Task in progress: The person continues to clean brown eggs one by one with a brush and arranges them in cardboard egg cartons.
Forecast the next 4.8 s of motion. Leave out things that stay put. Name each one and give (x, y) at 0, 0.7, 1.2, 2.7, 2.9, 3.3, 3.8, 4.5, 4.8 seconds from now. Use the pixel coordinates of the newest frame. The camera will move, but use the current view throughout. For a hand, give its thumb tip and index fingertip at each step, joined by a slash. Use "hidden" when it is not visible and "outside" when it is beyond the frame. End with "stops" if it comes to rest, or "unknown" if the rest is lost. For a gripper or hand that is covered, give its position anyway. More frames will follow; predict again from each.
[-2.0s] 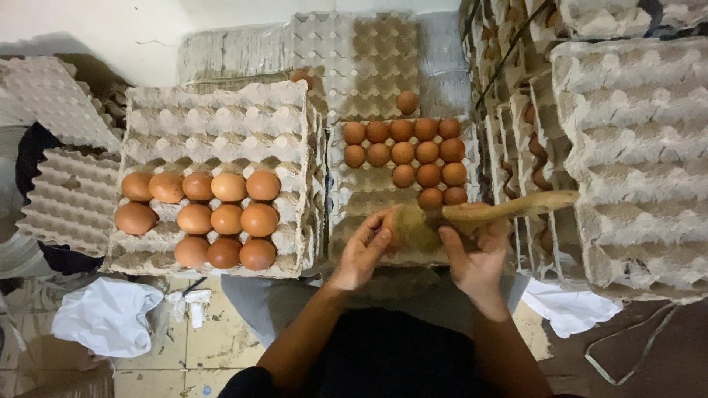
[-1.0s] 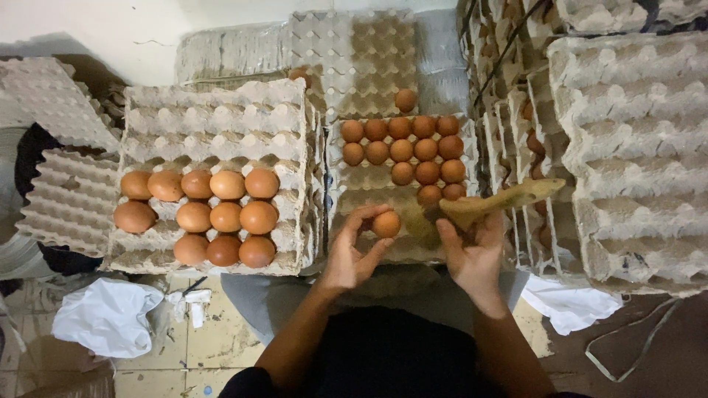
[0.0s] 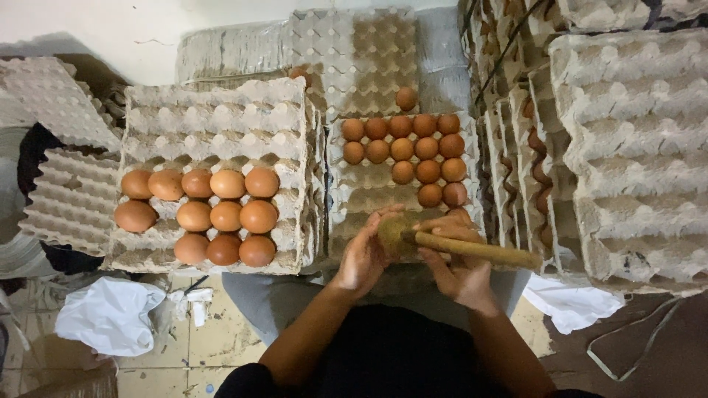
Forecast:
wooden-handled brush: (459, 247) (471, 224) (467, 220) (495, 232) (494, 235) (484, 242) (485, 239) (491, 226) (484, 217)
brown egg: (389, 226) (391, 236) (235, 277) (169, 218) stops
brown egg: (403, 171) (403, 171) (403, 171) (403, 171) (403, 171) (406, 173) (397, 175) (410, 215) (406, 219)
left hand: (380, 224)/(403, 216) (384, 230)/(398, 222) (250, 296)/(223, 269) (193, 270)/(197, 267) (375, 254)/(374, 239) (404, 188)/(404, 165) (400, 179)/(388, 163) (411, 229)/(409, 199) (401, 231)/(411, 198)
right hand: (415, 245)/(436, 226) (432, 226)/(452, 214) (432, 229)/(443, 209) (454, 232)/(476, 216) (457, 226)/(478, 218) (450, 237)/(468, 225) (449, 235)/(467, 225) (448, 237)/(469, 222) (444, 236)/(462, 217)

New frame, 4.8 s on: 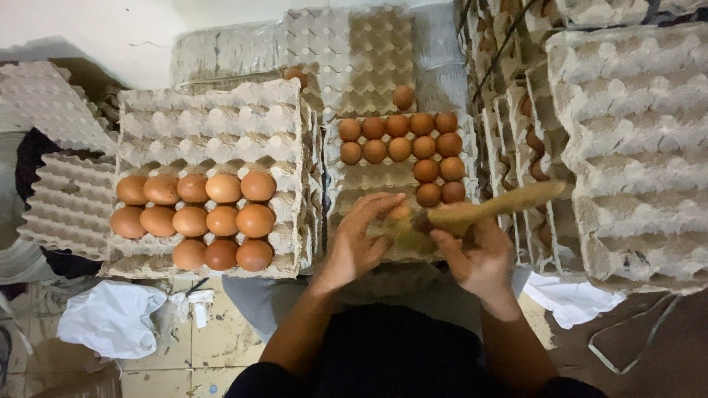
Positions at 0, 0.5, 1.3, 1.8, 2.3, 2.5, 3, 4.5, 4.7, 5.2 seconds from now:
wooden-handled brush: (476, 212) (482, 217) (495, 221) (488, 221) (468, 214) (462, 226) (479, 202) (483, 210) (471, 211) (465, 215)
brown egg: (397, 216) (388, 219) (387, 216) (393, 219) (388, 216) (389, 218) (380, 214) (380, 269) (247, 302) (111, 260)
left hand: (393, 228)/(402, 195) (379, 223)/(402, 202) (374, 212)/(392, 196) (398, 233)/(397, 202) (391, 228)/(385, 200) (391, 229)/(389, 203) (380, 228)/(377, 199) (381, 282)/(385, 246) (261, 329)/(219, 293) (126, 261)/(90, 256)
right hand: (437, 232)/(454, 213) (441, 225)/(454, 212) (444, 224)/(464, 211) (443, 232)/(460, 217) (428, 225)/(447, 213) (416, 234)/(435, 221) (434, 217)/(453, 203) (443, 218)/(456, 200) (437, 224)/(453, 203) (430, 226)/(442, 207)

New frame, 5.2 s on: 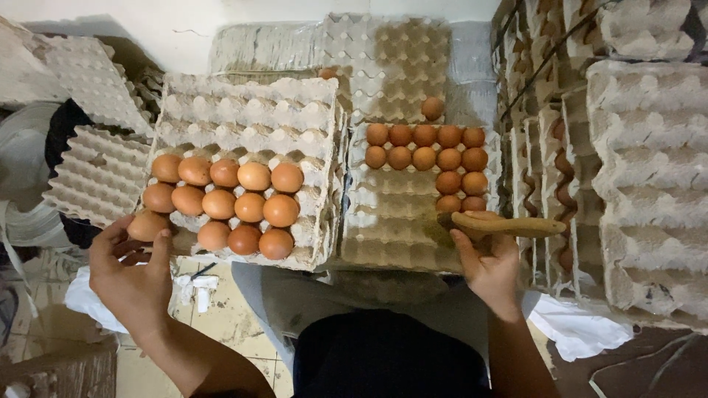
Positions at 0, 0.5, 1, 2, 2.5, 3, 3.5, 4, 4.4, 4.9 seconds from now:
wooden-handled brush: (492, 226) (493, 226) (544, 274) (535, 275) (525, 259) (496, 245) (474, 254) (489, 243) (511, 245) (497, 234)
brown egg: (148, 227) (156, 224) (165, 223) stops
brown egg: (448, 205) (448, 205) (448, 205) (413, 195) (418, 215) (420, 224) (410, 222) stops
left hand: (161, 230)/(130, 220) (165, 233)/(140, 210) (317, 308)/(320, 281) (409, 189)/(419, 186) (428, 234)/(418, 203) (421, 237)/(426, 204) (398, 218)/(417, 204) (404, 216)/(428, 212) (413, 241)/(409, 208) (423, 240)/(415, 208)
right hand: (456, 233)/(469, 215) (457, 234)/(469, 219) (506, 250)/(538, 250) (494, 252)/(523, 252) (469, 242)/(495, 235) (454, 256)/(465, 240) (437, 257)/(449, 244) (447, 246)/(462, 231) (463, 246)/(479, 232) (457, 236)/(467, 231)

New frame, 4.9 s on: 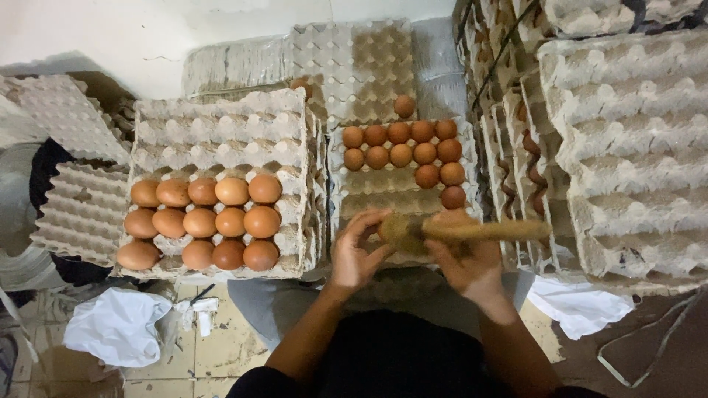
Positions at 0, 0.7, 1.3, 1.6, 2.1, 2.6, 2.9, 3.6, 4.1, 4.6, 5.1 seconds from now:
wooden-handled brush: (465, 231) (442, 240) (464, 240) (446, 251) (479, 230) (475, 233) (475, 216) (453, 225) (455, 231) (455, 233) (530, 271)
brown egg: (389, 228) (383, 227) (381, 227) (382, 228) (385, 230) (388, 227) (389, 243) (137, 283) (155, 273) (160, 265) (160, 265)
left hand: (399, 244)/(387, 214) (373, 228)/(390, 211) (370, 219)/(389, 204) (369, 226)/(390, 213) (385, 243)/(385, 212) (395, 246)/(388, 215) (396, 261)/(387, 226) (152, 286)/(112, 280) (168, 287)/(145, 269) (146, 299)/(103, 273) (421, 258)/(423, 242)
right hand: (428, 237)/(436, 231) (413, 254)/(422, 235) (423, 238)/(430, 232) (413, 258)/(418, 245) (439, 238)/(451, 224) (431, 243)/(444, 225) (440, 216)/(452, 206) (423, 234)/(425, 221) (427, 237)/(427, 225) (426, 239)/(428, 226) (489, 241)/(520, 243)

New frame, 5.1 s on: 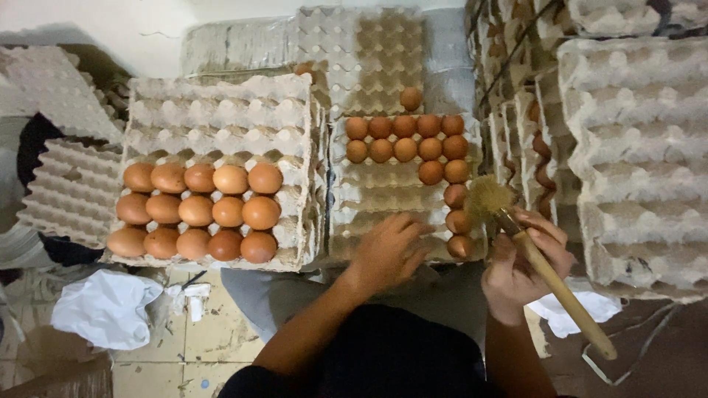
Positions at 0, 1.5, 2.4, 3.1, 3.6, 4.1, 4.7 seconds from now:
wooden-handled brush: (539, 263) (494, 242) (451, 248) (475, 231) (467, 232) (515, 225) (485, 233)
brown egg: (458, 221) (376, 194) (387, 214) (388, 217) stops
left hand: (427, 247)/(429, 231) (374, 200)/(371, 180) (389, 230)/(386, 203) (382, 232)/(386, 197) (371, 222)/(386, 203) (401, 236)/(380, 204) (364, 208)/(389, 200)
right hand: (498, 232)/(530, 235) (457, 229)/(476, 222) (410, 246)/(422, 238) (424, 239)/(445, 226) (424, 237)/(440, 221) (456, 222)/(483, 211) (432, 229)/(456, 219)

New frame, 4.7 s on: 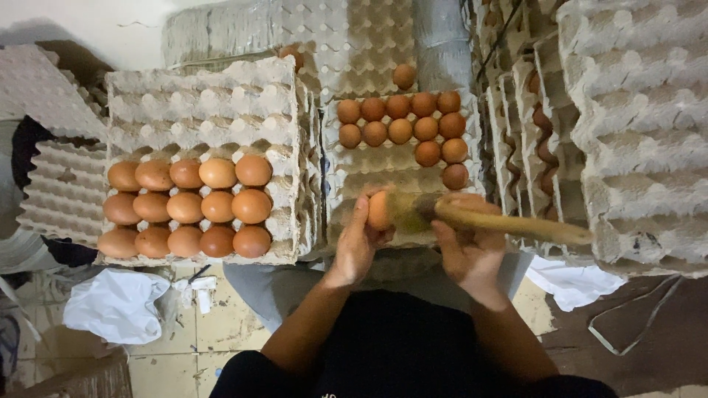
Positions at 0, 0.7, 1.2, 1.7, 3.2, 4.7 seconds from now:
brown egg: (381, 210) (386, 221) (386, 214) (394, 209) (387, 209) (250, 139)
left hand: (361, 200)/(387, 190) (376, 217)/(393, 201) (373, 215)/(391, 200) (380, 208)/(402, 195) (384, 222)/(389, 193) (244, 155)/(254, 125)
right hand: (432, 220)/(457, 208) (436, 216)/(450, 203) (439, 213)/(455, 199) (440, 228)/(460, 216) stops

